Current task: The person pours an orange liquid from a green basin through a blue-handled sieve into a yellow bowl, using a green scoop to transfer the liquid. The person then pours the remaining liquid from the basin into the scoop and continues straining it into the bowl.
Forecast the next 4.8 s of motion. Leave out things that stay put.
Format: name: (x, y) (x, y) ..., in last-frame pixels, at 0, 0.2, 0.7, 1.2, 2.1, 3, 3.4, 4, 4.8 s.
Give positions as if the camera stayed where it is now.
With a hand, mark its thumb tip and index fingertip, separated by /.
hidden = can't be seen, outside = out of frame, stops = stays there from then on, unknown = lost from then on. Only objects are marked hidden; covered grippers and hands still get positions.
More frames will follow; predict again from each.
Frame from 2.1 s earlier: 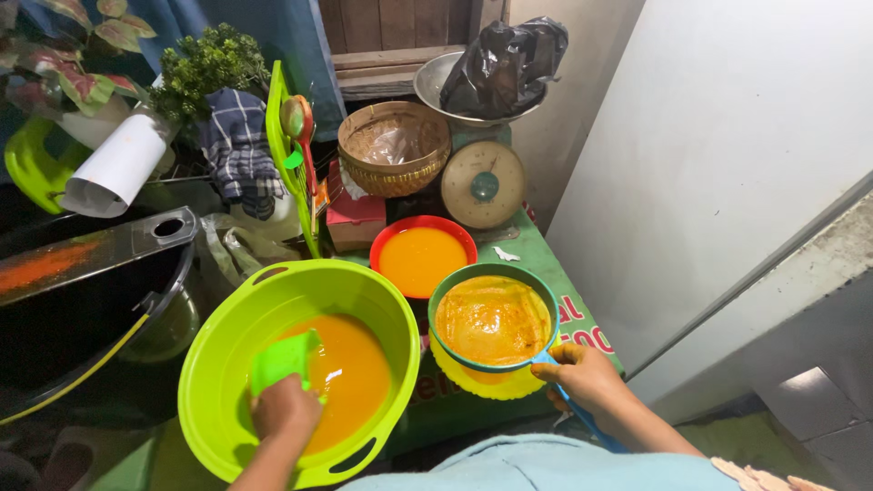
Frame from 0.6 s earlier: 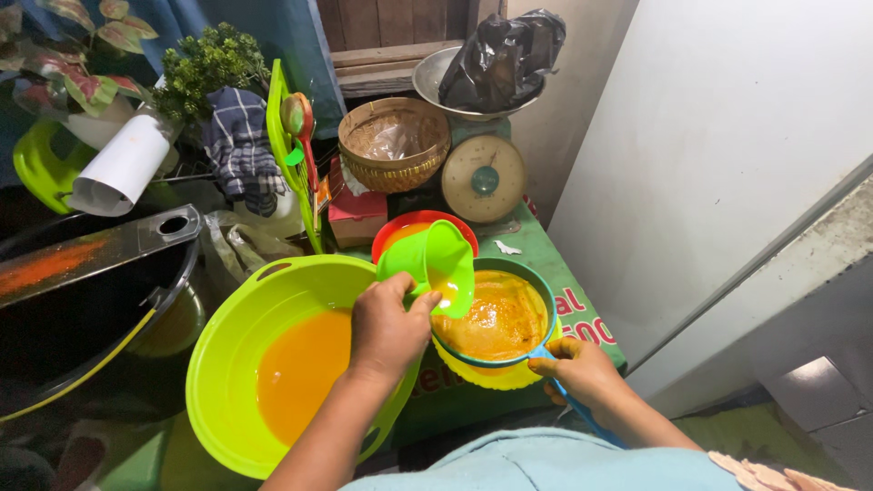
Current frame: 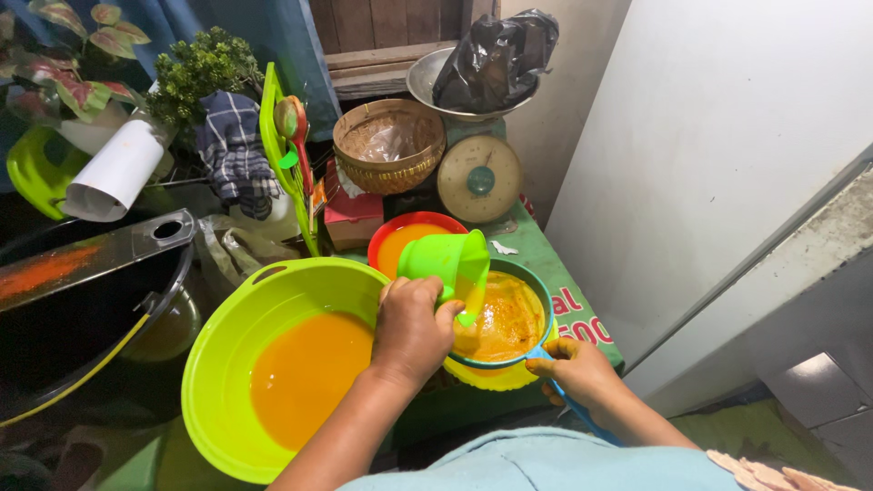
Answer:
green plastic scoop: (447, 270) (451, 270) (457, 269) (469, 264) (322, 296) (347, 354) (358, 298) (431, 261) (453, 274)
left hand: (458, 305)/(441, 306) (461, 308)/(447, 308) (467, 312)/(455, 311) (465, 323)/(464, 318) (330, 319)/(310, 325) (353, 373)/(341, 387) (351, 319)/(348, 337) (436, 294)/(419, 300) (462, 315)/(447, 313)

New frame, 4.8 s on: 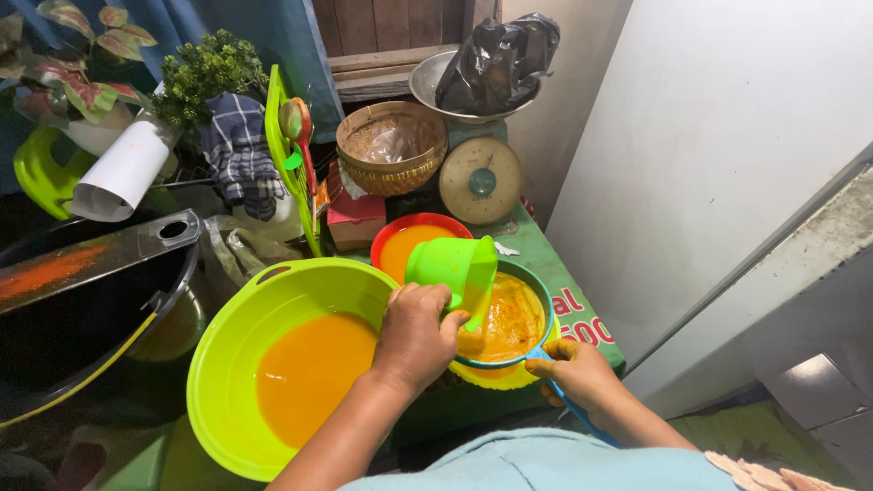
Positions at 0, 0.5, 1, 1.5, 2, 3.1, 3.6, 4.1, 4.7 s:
green plastic scoop: (454, 274) (461, 270) (482, 268) (400, 257) (263, 372) (352, 315) (386, 254) (425, 254) (457, 264)
left hand: (463, 316)/(448, 313) (469, 321)/(457, 319) (476, 329)/(471, 327) (407, 299)/(389, 298) (298, 398)/(282, 400) (354, 337)/(347, 352) (384, 284)/(376, 293) (432, 288)/(414, 290) (470, 310)/(452, 308)

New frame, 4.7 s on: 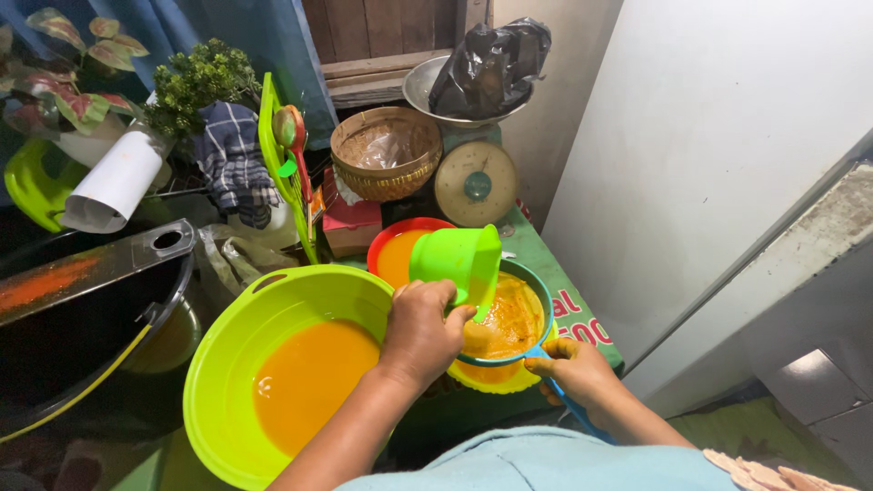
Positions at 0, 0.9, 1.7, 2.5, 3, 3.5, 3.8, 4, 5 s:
green plastic scoop: (457, 266) (469, 270) (488, 276) (262, 377) (327, 358) (363, 322) (379, 270) (404, 251) (453, 258)
left hand: (470, 311)/(453, 310) (476, 323)/(466, 324) (474, 337)/(476, 337) (302, 397)/(289, 403) (358, 382)/(341, 392) (355, 327)/(353, 342) (362, 285)/(361, 300) (387, 266)/(385, 280) (469, 299)/(452, 297)

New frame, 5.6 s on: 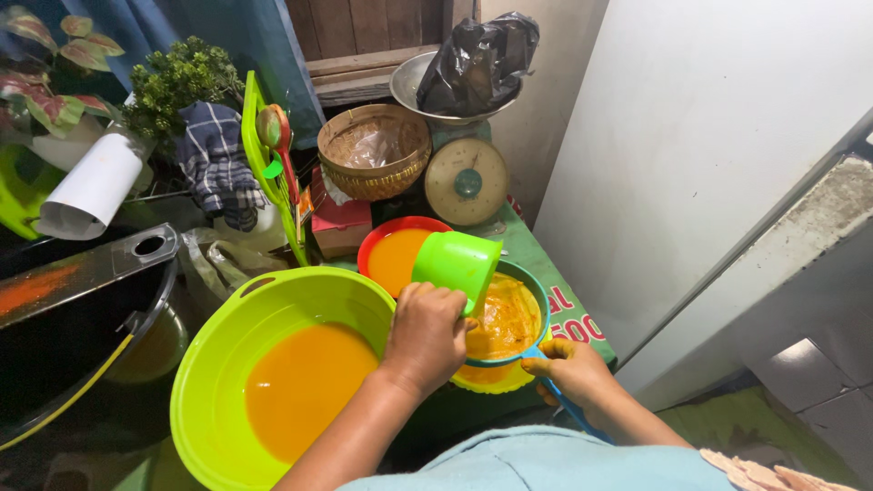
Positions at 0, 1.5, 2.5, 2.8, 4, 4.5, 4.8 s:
green plastic scoop: (457, 269) (309, 359) (393, 260) (419, 260) (463, 271) (393, 263) (284, 341)
left hand: (466, 323)/(459, 323) (348, 386)/(330, 391) (392, 288)/(388, 299) (429, 300)/(420, 307) (457, 334)/(457, 332) (401, 301)/(390, 300) (305, 358)/(287, 362)

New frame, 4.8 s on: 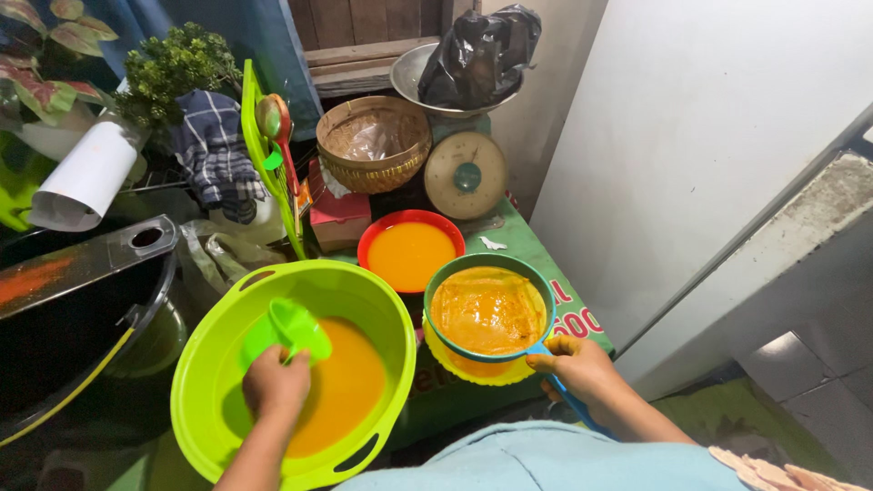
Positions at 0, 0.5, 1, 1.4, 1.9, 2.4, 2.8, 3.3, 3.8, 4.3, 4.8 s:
green plastic scoop: (285, 336) (284, 357) (346, 344) (366, 279) (421, 261) (449, 268) (467, 265) (458, 268) (318, 312) (260, 352) (343, 337)
blue-handled sieve: (490, 308) (493, 309) (491, 308) (486, 305) (488, 305) (489, 306) (493, 306) (491, 306) (473, 304) stops
left hand: (306, 352)/(288, 356) (325, 381)/(311, 385) (346, 355)/(343, 368) (346, 298)/(346, 309) (423, 288)/(411, 293) (463, 314)/(449, 308) (470, 324)/(467, 322) (470, 315)/(457, 305) (314, 328)/(309, 341) (296, 375)/(290, 367) (350, 358)/(344, 370)
right hand: (529, 357)/(532, 359) (531, 359)/(536, 359) (529, 359)/(534, 360) (527, 359)/(530, 356) (528, 357)/(531, 357) (529, 356)/(532, 356) (532, 354)/(535, 354) (529, 354)/(532, 354) (513, 355)/(516, 355) stops

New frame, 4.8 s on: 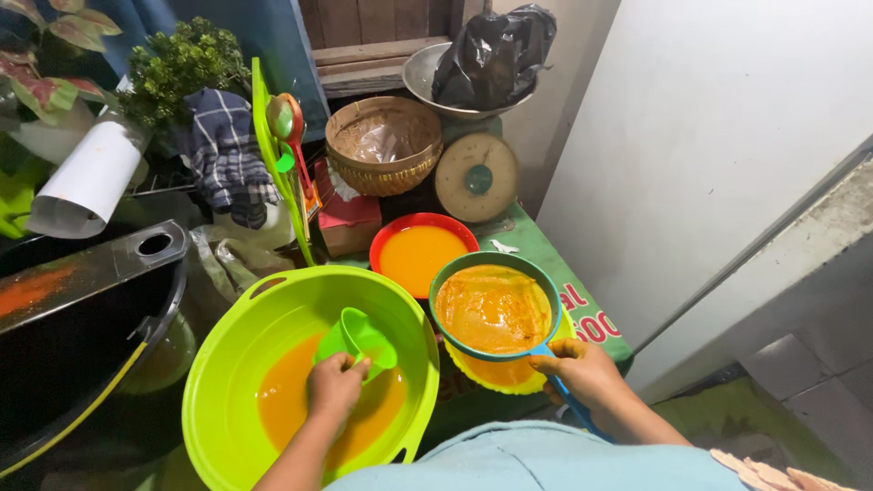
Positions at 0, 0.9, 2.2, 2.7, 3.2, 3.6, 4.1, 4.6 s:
green plastic scoop: (357, 342) (438, 261) (496, 279) (335, 311) (283, 362) (355, 350) (381, 288) (463, 265)
left hand: (366, 364)/(359, 376) (427, 280)/(424, 291) (488, 342)/(491, 339) (337, 326)/(325, 336) (326, 385)/(313, 388) (370, 369)/(358, 378) (361, 307)/(362, 321) (467, 296)/(451, 295)
right hand: (535, 362)/(536, 361) (547, 357)/(549, 358) stops

